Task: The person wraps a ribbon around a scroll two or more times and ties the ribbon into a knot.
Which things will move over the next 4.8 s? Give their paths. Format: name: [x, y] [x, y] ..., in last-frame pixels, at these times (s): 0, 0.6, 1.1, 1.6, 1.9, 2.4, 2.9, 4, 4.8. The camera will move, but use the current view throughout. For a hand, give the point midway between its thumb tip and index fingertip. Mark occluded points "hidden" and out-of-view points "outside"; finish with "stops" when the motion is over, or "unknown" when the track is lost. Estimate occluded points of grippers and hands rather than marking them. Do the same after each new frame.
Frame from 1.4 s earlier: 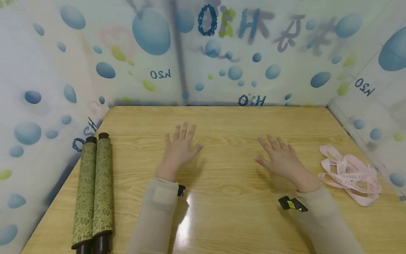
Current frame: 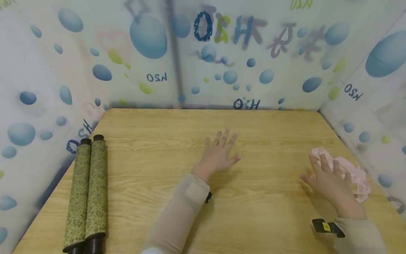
pink printed ribbon: [348, 170] [348, 170] [348, 170] [345, 164] [341, 165] [326, 162] [310, 160] [256, 158] [229, 154]
left hand: [236, 144] [250, 147] [273, 149] [288, 152] [289, 157] [290, 163] [281, 169] [225, 154] [182, 150]
right hand: [301, 163] [307, 169] [309, 171] [311, 177] [310, 178] [290, 170] [281, 167] [272, 163] [279, 158]

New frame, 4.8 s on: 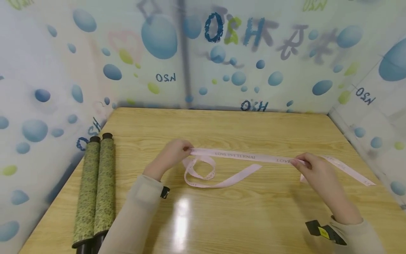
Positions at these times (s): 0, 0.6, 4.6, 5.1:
pink printed ribbon: [244, 156] [240, 159] [244, 185] [244, 185]
left hand: [190, 151] [164, 153] [108, 150] [105, 148]
right hand: [289, 161] [312, 164] unknown

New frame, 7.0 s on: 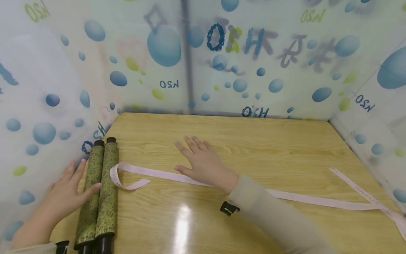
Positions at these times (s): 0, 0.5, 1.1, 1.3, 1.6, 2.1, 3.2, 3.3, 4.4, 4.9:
green patterned double scroll: [100, 193] [100, 193] [100, 193] [100, 193] [100, 193] [100, 193] [103, 193] [103, 193] [115, 174] [146, 163]
left hand: [88, 171] [81, 179] [81, 189] [82, 190] [85, 191] [86, 191] [89, 196] [89, 195] [100, 177] [133, 166]
right hand: [171, 155] [142, 171] [120, 202] [117, 207] [109, 213] [106, 214] [104, 215] [104, 214] [121, 193] [151, 180]

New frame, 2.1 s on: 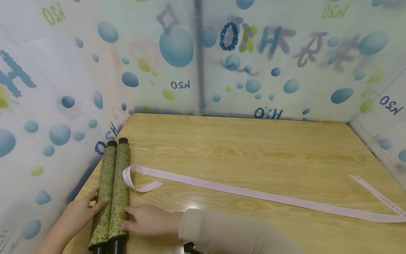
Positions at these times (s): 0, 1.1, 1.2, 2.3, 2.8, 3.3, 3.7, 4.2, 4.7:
green patterned double scroll: [112, 193] [115, 194] [115, 194] [127, 176] [157, 165] [187, 163] [205, 167] [225, 171] [245, 173]
left hand: [99, 192] [102, 197] [103, 196] [113, 179] [145, 168] [175, 165] [193, 169] [215, 173] [234, 175]
right hand: [118, 216] [117, 217] [117, 216] [133, 196] [163, 183] [192, 181] [211, 185] [232, 191] [254, 194]

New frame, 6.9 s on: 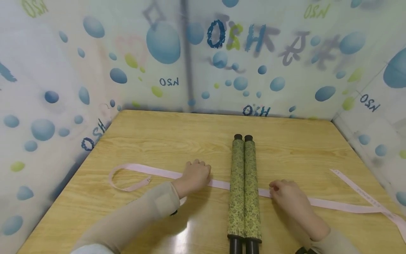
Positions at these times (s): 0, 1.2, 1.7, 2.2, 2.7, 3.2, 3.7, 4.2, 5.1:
pink printed ribbon: [263, 192] [262, 190] [263, 188] [263, 186] [263, 186] [263, 187] [264, 185] [266, 181] [260, 147]
left hand: [205, 177] [199, 177] [200, 172] [194, 157] [190, 146] [187, 134] [195, 118] [220, 118] [271, 134]
right hand: [267, 190] [268, 189] [274, 180] [290, 166] [302, 160] [312, 151] [311, 132] [297, 113] [253, 94]

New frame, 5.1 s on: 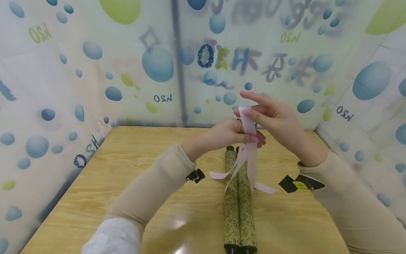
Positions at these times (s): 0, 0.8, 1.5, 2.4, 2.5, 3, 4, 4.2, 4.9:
pink printed ribbon: [249, 152] [246, 153] [241, 149] [238, 144] [238, 144] [237, 143] [237, 144] [238, 144] [244, 141]
left hand: [258, 140] [254, 144] [244, 130] [237, 131] [237, 131] [236, 131] [226, 130] [227, 129] [234, 135]
right hand: [240, 104] [239, 120] [253, 129] [253, 146] [252, 148] [255, 145] [254, 141] [246, 137] [240, 134]

